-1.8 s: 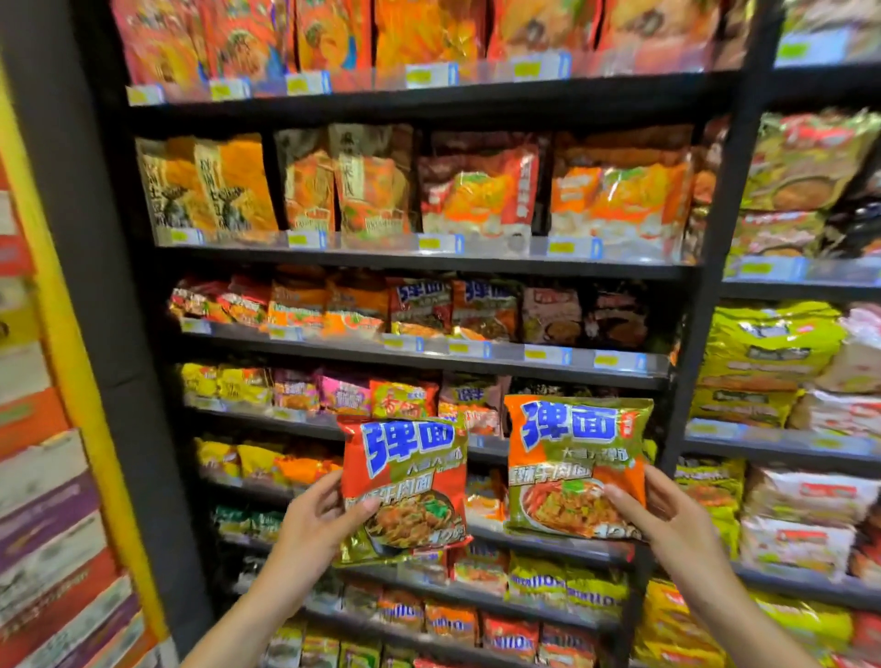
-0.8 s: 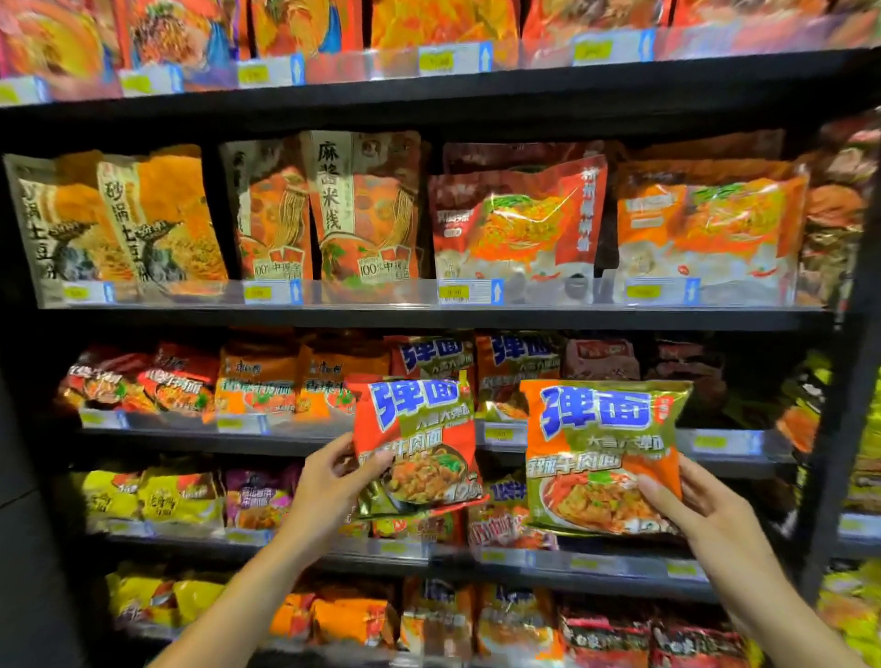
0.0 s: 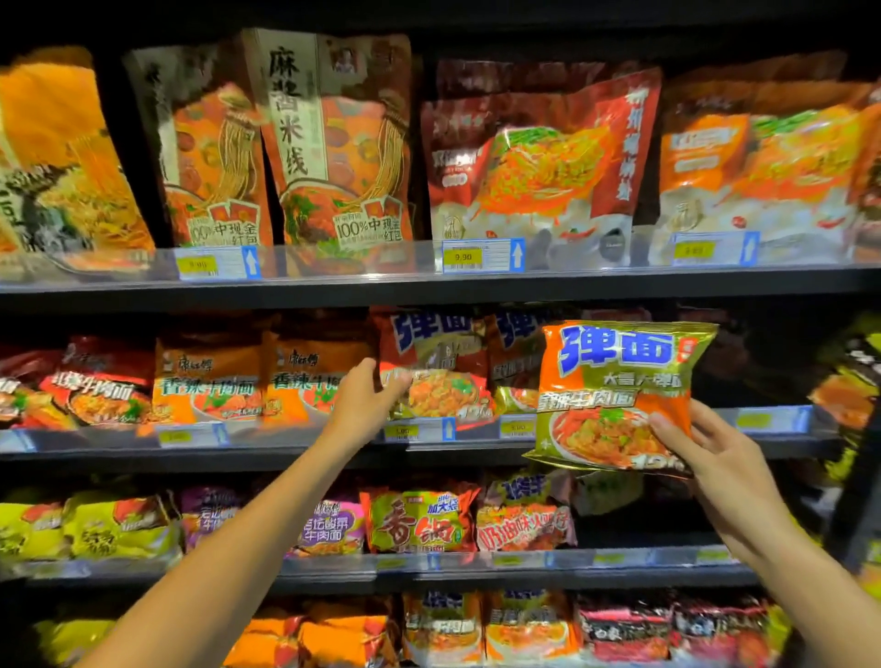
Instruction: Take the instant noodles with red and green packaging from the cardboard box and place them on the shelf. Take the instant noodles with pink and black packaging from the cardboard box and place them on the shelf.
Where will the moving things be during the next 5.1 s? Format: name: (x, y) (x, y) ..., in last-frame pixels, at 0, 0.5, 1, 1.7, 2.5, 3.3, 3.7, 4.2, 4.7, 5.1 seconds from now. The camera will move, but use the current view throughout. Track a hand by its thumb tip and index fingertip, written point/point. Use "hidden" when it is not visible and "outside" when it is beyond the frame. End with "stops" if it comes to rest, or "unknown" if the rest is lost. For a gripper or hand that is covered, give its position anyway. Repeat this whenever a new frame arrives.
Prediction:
orange and green noodle packet: (618, 397) (563, 353) (544, 372) stops
pink noodle packet: (410, 569) (410, 569) (410, 569) (410, 569) (410, 569) (410, 569) (410, 569) outside outside outside
left hand: (411, 375)/(391, 383) (391, 439)/(387, 394) (413, 543)/(428, 499) (628, 641)/(628, 576) outside outside outside outside outside outside
right hand: (654, 420)/(649, 393) (592, 351)/(595, 357) (569, 389)/(604, 391) outside/(848, 628) unknown

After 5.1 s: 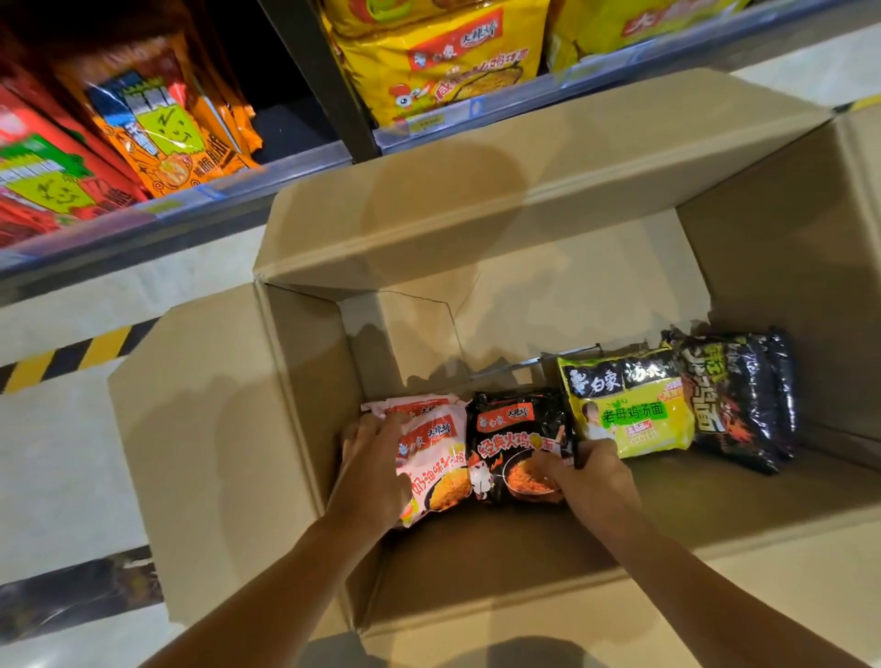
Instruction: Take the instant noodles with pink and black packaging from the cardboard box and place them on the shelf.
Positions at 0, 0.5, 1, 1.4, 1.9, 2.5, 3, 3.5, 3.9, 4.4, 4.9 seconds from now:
pink noodle packet: (428, 461) (442, 461) (423, 418) hidden hidden hidden hidden hidden hidden hidden hidden
black noodle packet with red label: (519, 446) (557, 436) (650, 417) hidden hidden hidden hidden hidden hidden hidden hidden
left hand: (407, 475)/(407, 415) (437, 471)/(412, 433) (422, 428)/(391, 393) unknown
right hand: (538, 453)/(572, 455) (576, 440)/(598, 427) (680, 428)/(694, 429) unknown

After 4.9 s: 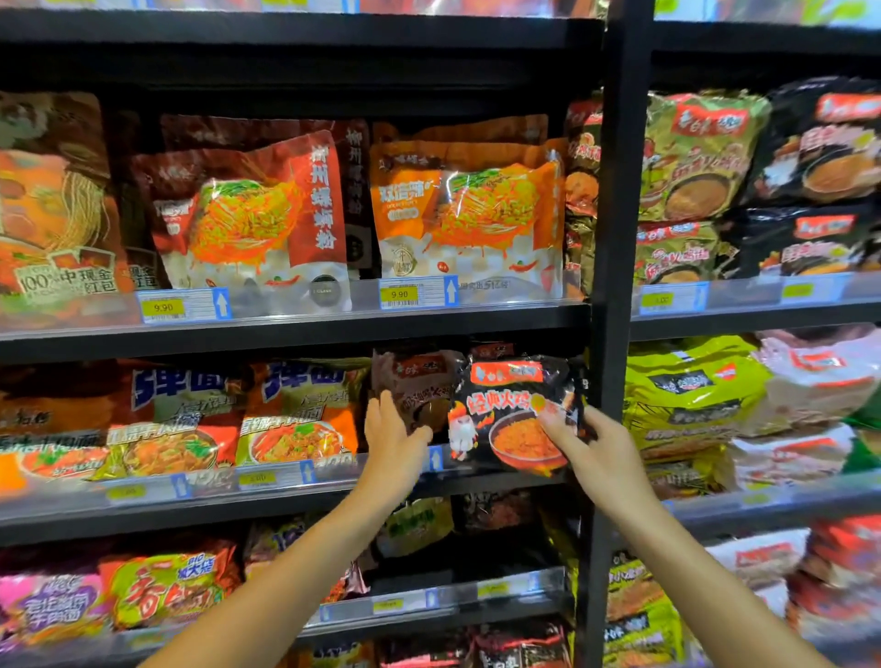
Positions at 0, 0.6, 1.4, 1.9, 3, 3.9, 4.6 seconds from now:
black noodle packet with red label: (513, 410) (498, 386) (497, 395) stops
left hand: (426, 425)/(389, 390) (341, 516)/(344, 459) (362, 558)/(373, 500) outside outside outside outside
right hand: (543, 413)/(544, 420) (534, 390)/(537, 386) (511, 460)/(530, 409) outside outside outside outside

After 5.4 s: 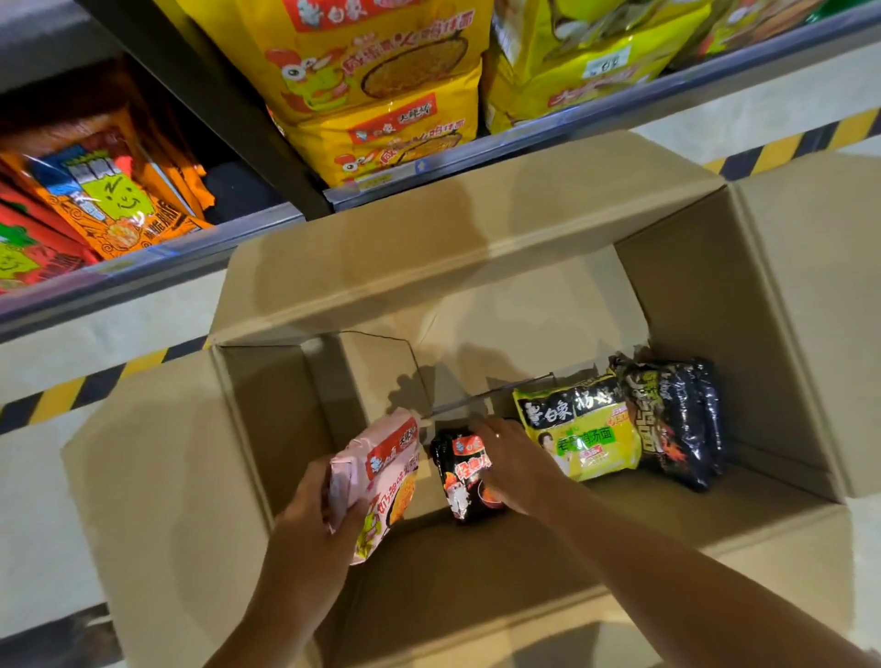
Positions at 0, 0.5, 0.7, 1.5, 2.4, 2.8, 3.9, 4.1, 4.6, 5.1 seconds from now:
pink noodle packet: (377, 482) (370, 463) (362, 467) hidden hidden hidden hidden hidden hidden hidden
black noodle packet with red label: (468, 472) (469, 482) (456, 489) (643, 467) hidden hidden hidden hidden hidden hidden
left hand: (371, 499)/(352, 463) (359, 478)/(350, 450) (351, 478)/(340, 449) unknown
right hand: (482, 472)/(472, 415) (505, 457)/(484, 418) (496, 481)/(454, 439) unknown

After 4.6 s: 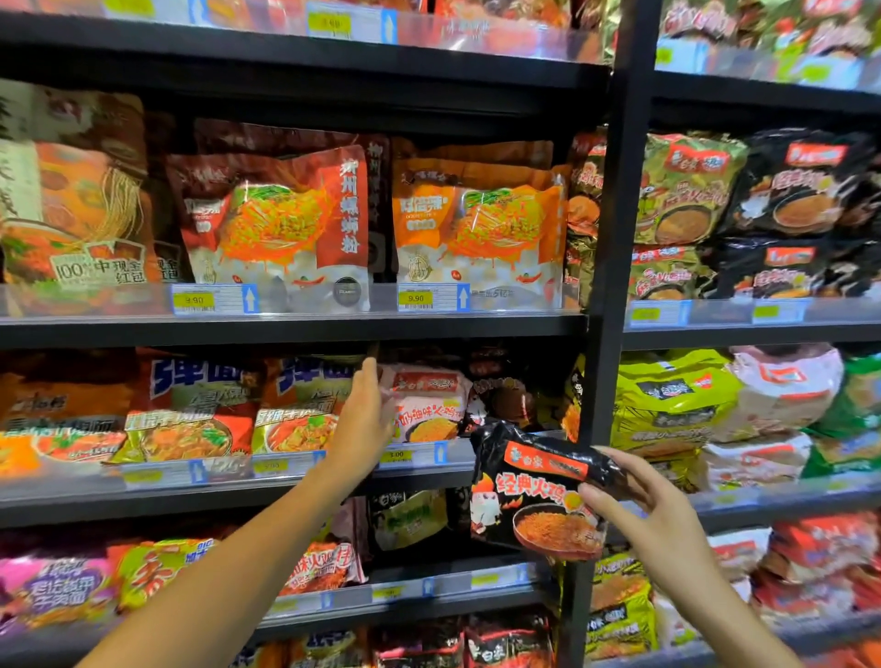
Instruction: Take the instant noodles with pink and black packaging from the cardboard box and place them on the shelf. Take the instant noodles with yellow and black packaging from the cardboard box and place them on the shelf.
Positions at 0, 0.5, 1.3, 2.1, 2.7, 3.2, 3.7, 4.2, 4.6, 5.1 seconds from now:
black noodle packet with red label: (542, 493) (508, 392) (493, 408) (503, 409) stops
left hand: (395, 397)/(386, 370) (383, 427)/(404, 402) (425, 452)/(421, 425) outside/(454, 646) outside outside outside outside outside outside
right hand: (581, 492)/(591, 448) (540, 374)/(553, 344) (496, 416)/(509, 376) outside outside outside outside outside outside outside

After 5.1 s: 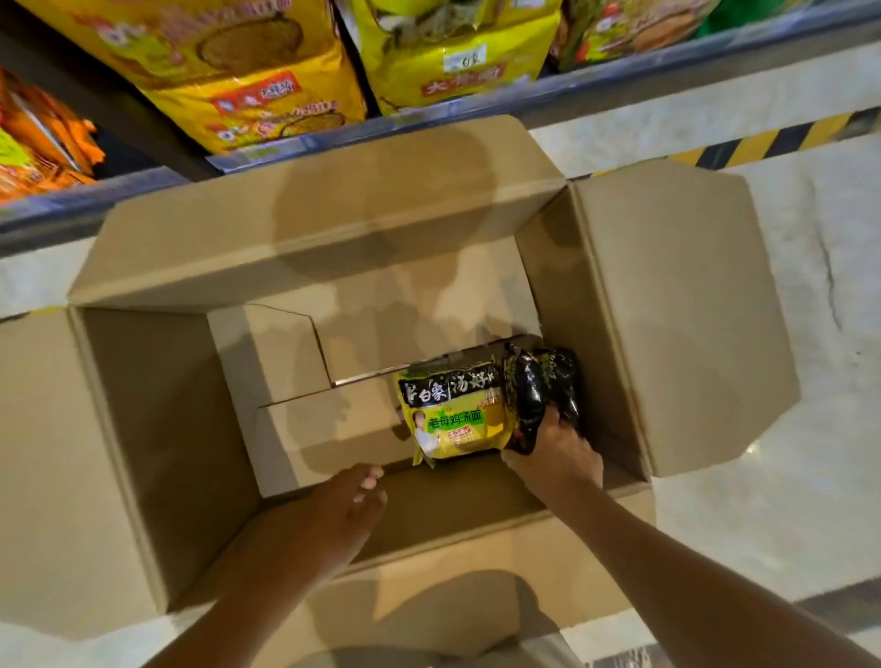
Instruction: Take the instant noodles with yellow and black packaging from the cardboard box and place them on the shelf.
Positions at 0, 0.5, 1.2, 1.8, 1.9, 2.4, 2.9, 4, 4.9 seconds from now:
yellow noodle packet with black band: (454, 410) (454, 410) (461, 413) (318, 382) (184, 385) hidden hidden hidden hidden
black noodle packet with green and white lettering: (531, 395) (534, 392) (537, 379) (515, 350) (496, 332) hidden hidden hidden hidden
left hand: (378, 489)/(385, 475) (402, 460)/(405, 446) (450, 429)/(432, 426) (300, 421)/(278, 398) (138, 458)/(120, 429) unknown
right hand: (503, 440)/(549, 406) (537, 432)/(553, 422) (555, 407)/(558, 394) (565, 413)/(554, 386) (567, 442)/(551, 383) unknown

